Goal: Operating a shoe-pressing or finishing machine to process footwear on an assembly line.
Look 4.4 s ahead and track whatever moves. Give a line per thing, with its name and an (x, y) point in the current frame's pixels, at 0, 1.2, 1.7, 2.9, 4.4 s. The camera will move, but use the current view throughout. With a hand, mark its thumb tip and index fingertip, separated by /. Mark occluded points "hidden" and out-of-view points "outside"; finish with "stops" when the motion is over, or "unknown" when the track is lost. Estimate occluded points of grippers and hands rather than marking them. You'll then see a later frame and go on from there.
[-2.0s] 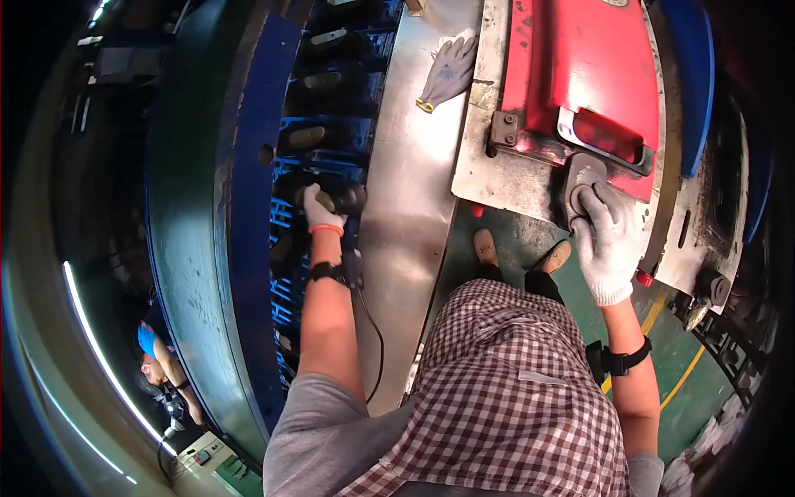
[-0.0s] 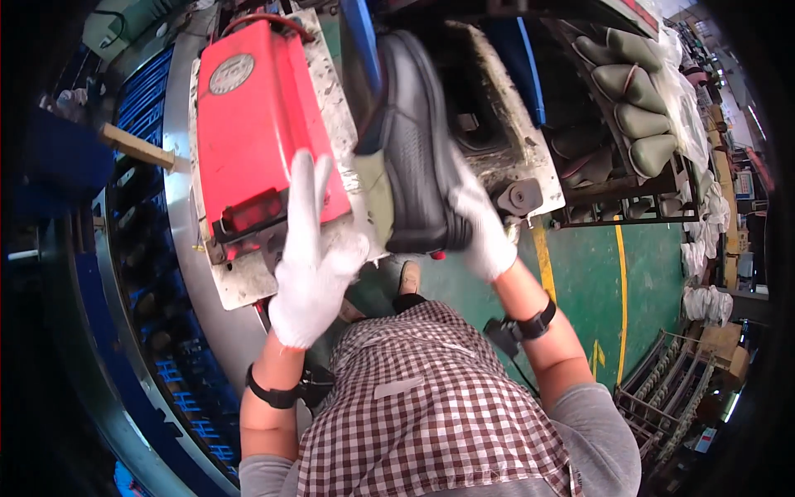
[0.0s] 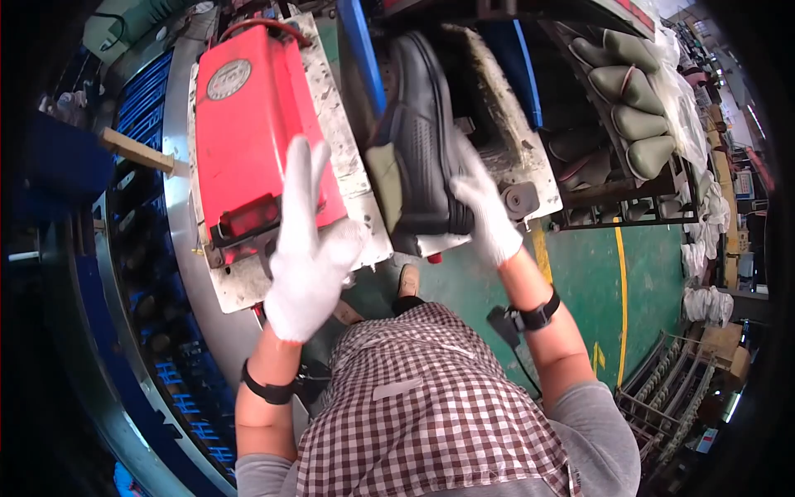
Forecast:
black leather shoe on a last: (420, 139) (438, 124) hidden hidden hidden
red press lid with black handle: (257, 134) (257, 134) (257, 134) (190, 173) (184, 166)
red press lid with black handle: (571, 12) (524, 37) (442, 80) (429, 79) (429, 79)
rotary latch with taped handle: (519, 200) (519, 200) (492, 217) (482, 220) (482, 220)
left hand: (352, 230)/(295, 149) outside (441, 184)/(456, 169) (256, 242)/(238, 244) (271, 243)/(253, 231)
right hand: (442, 193)/(451, 138) (473, 119)/(490, 101) (489, 247)/(461, 250) (273, 298)/(282, 291) (273, 290)/(289, 279)

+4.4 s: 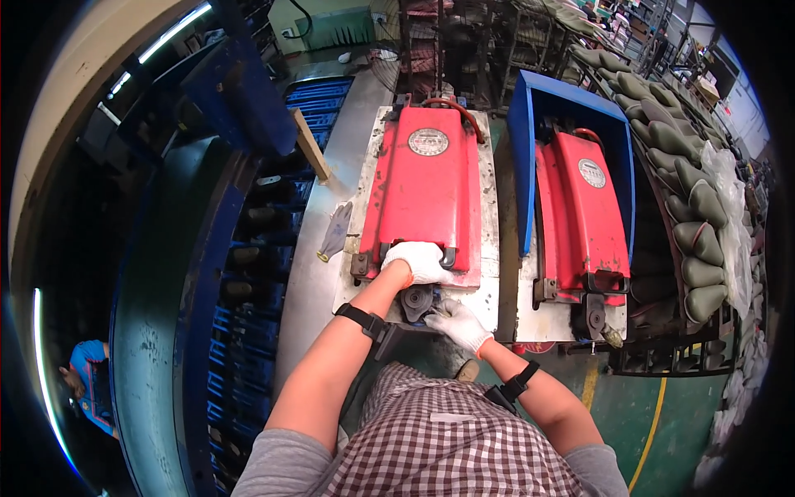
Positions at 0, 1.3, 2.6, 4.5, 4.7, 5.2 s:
black leather shoe on a last: hidden hidden hidden hidden (421, 215) (310, 303)
red press lid with black handle: (422, 189) (424, 191) (423, 190) (450, 141) (423, 169) (423, 169)
left hand: (453, 281)/(431, 267) (451, 280)/(429, 268) (453, 280)/(430, 268) (397, 185)/(397, 152) (359, 262)/(360, 238) (288, 304)/(305, 289)
right hand: (426, 317)/(436, 317) (426, 317)/(431, 312) (425, 317)/(436, 322) (411, 225)/(429, 186) (419, 223)/(437, 193) (371, 310)/(370, 274)

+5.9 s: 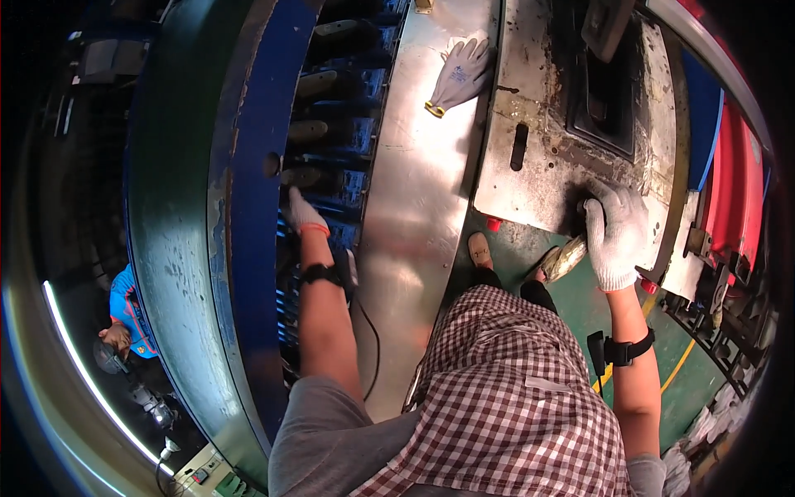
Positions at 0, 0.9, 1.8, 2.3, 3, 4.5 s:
black leather shoe on a last: hidden (369, 252) (484, 178) (473, 226) (472, 235) (608, 96)
rotary latch with taped handle: (589, 206) (604, 216) (616, 224) stops
left hand: (280, 199)/(280, 208) (353, 278)/(377, 243) (460, 194)/(490, 168) (428, 201)/(458, 179) (431, 196)/(458, 184) (618, 182)/(601, 136)
right hand: (589, 200)/(590, 182) (587, 220)/(592, 201) (539, 177)/(535, 168) (532, 195)/(530, 183) (520, 234)/(520, 220) (624, 81)/(634, 58)

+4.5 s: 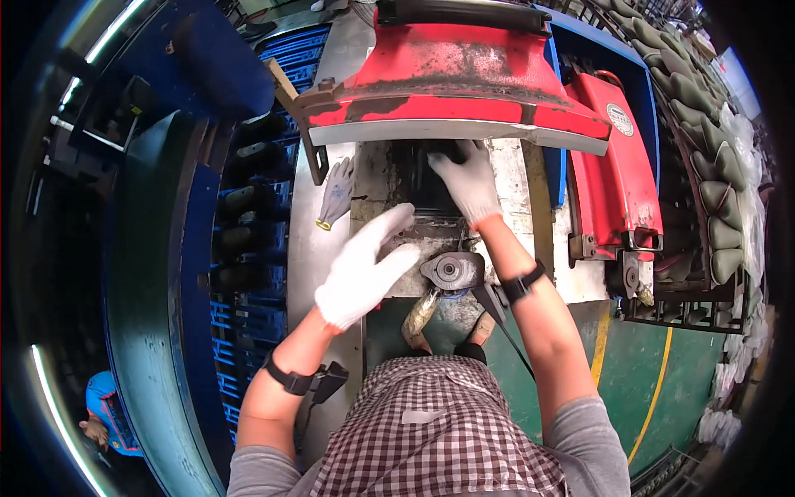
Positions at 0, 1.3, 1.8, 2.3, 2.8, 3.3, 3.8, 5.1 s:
black leather shoe on a last: hidden hidden hidden hidden hidden (604, 160) (576, 199) (234, 291)
red press lid with black handle: (457, 77) (441, 133) (443, 139) stops
red press lid with black handle: (615, 168) (615, 168) (615, 168) (615, 168) (641, 166) (713, 112) (693, 96) (693, 96)
left hand: (408, 241)/(405, 212) (477, 228)/(458, 218) (471, 236)/(453, 225) (580, 267)/(586, 248) (624, 252)/(643, 236) (711, 104)/(708, 91) (570, 236)/(516, 182) (250, 291)/(252, 291)
right hand: (436, 157)/(454, 129) (416, 304)/(394, 294) (503, 296)/(494, 293) (632, 288)/(630, 291) (626, 283)/(629, 275) (597, 196)/(617, 169) (613, 240)/(589, 220) (453, 281)/(451, 268)

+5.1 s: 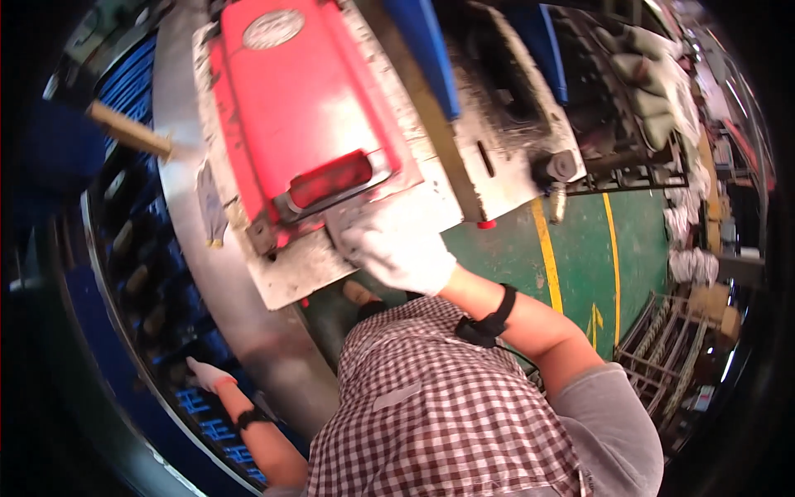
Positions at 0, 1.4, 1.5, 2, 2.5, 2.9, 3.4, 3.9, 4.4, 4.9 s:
black leather shoe on a last: hidden hidden hidden (226, 421) (248, 427) (289, 274) (584, 66) (552, 56) (574, 79) hidden
red press lid with black handle: outside outside outside outside outside outside outside outside (590, 23) (512, 49)
rotary latch with taped handle: (348, 230) (351, 217) (349, 223) (395, 205) (376, 217) (359, 237) stops
left hand: (186, 361)/(189, 357) (259, 310)/(239, 307) (219, 398)/(225, 392) (210, 433)/(215, 419) (252, 448)/(247, 417) (325, 379)/(303, 291) (574, 68)/outside unknown
right hand: (360, 255)/(350, 242) (381, 243)/(376, 219) (385, 243)/(375, 221) (421, 231)/(410, 217) (406, 242)/(399, 223) (414, 319)/(363, 233) (502, 78)/(510, 50) (480, 81)/(489, 52) (559, 135)/(555, 131) (539, 199)/(520, 201)

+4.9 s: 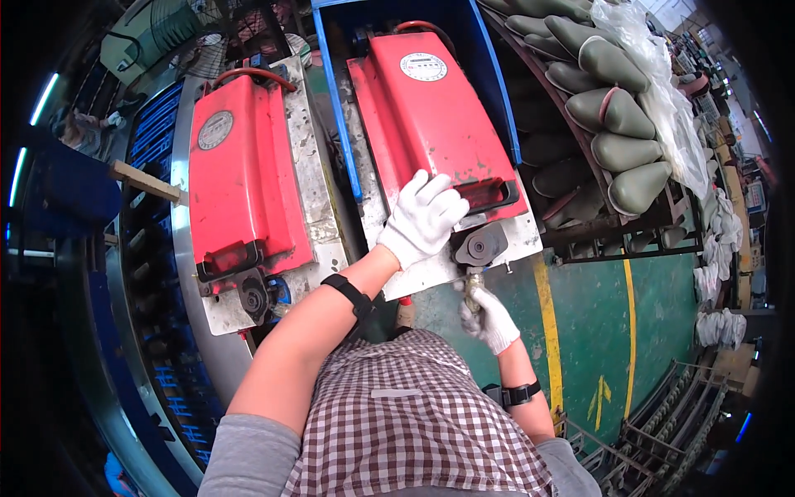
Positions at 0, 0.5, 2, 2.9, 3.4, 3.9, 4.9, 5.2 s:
red press lid with black handle: (242, 176) (242, 176) (173, 241) (171, 226) (170, 224) (168, 226) (148, 250) (127, 240)
rotary latch with taped handle: (253, 297) (253, 297) (257, 302) (271, 296) (270, 296) (273, 295) (273, 296) (260, 299)
left hand: (446, 219)/(466, 204) (441, 228)/(463, 207) (270, 267)/(266, 256) (276, 263)/(270, 254) (276, 264)/(269, 255) (278, 264)/(269, 254) (265, 263)/(257, 252) (202, 224)/(201, 200)
right hand: (475, 286)/(460, 285) (528, 264)/(528, 253) (287, 316)/(293, 294) (294, 312)/(298, 290) (291, 314)/(294, 290) (288, 310)/(298, 298) (277, 349)/(290, 350) (264, 284)/(277, 281)

